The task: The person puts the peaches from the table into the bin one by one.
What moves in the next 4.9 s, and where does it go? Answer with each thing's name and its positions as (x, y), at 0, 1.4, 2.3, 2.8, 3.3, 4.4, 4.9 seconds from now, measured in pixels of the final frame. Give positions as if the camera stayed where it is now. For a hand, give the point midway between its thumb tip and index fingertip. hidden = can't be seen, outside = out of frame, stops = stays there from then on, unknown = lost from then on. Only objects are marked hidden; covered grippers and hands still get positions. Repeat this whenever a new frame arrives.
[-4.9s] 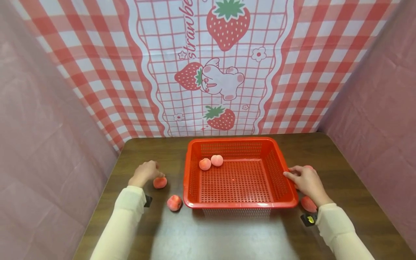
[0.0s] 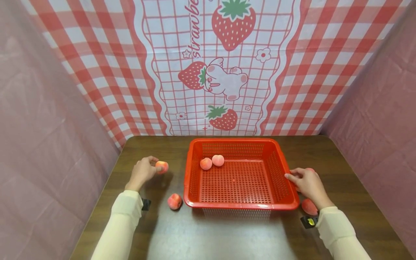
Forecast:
pink-orange peach: (162, 168) (169, 149) (185, 136) (195, 136) (203, 140) (212, 156) (213, 162)
left hand: (165, 164) (172, 147) (188, 134) (198, 134) (207, 138) (216, 152) (217, 160)

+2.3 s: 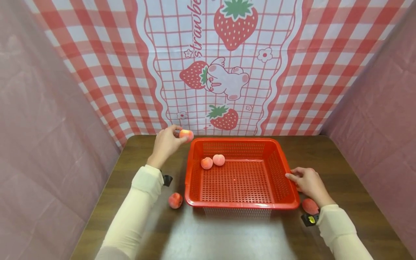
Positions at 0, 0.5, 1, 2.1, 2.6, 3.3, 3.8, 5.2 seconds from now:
pink-orange peach: (187, 136) (197, 135) (204, 139) (213, 155) (214, 162) (212, 176) (210, 175) (208, 174)
left hand: (189, 134) (200, 133) (208, 137) (217, 152) (218, 160) (216, 173) (213, 173) (217, 164)

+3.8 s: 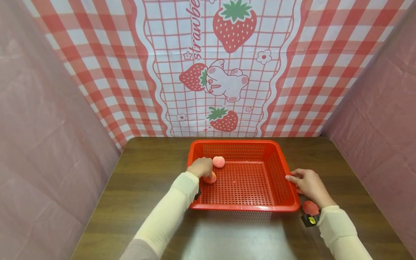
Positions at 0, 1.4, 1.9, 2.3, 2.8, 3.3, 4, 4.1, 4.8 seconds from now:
left hand: (213, 175) (217, 166) (213, 160) (208, 157) (204, 156) (197, 157) (186, 163) (184, 164) (181, 176)

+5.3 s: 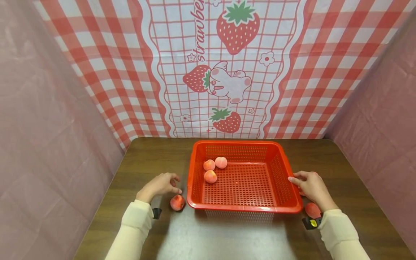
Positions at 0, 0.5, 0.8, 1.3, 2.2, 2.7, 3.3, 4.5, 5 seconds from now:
pink-orange peach: (177, 202) (177, 202) (177, 202) (177, 202) (176, 200) (176, 193) (175, 184) (172, 165) (174, 160)
left hand: (184, 187) (185, 193) (185, 196) (184, 198) (182, 198) (181, 190) (179, 181) (176, 163) (178, 158)

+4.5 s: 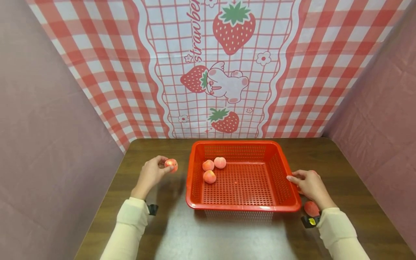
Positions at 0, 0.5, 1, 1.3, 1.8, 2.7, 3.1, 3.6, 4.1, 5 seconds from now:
pink-orange peach: (171, 165) (173, 161) (175, 155) (177, 151) (184, 147) (198, 147) (205, 147) (213, 150) (220, 158) (223, 167)
left hand: (175, 163) (177, 158) (179, 153) (182, 147) (188, 144) (202, 145) (209, 146) (217, 148) (223, 155) (227, 164)

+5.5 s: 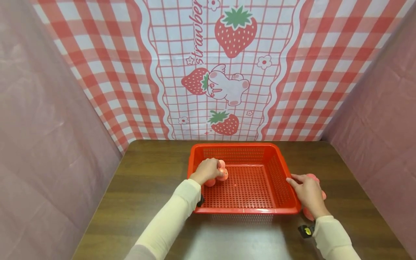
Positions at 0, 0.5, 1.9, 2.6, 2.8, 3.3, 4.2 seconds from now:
left hand: (226, 171) (226, 172) (224, 170) (209, 152) (204, 151) (195, 154) (196, 161)

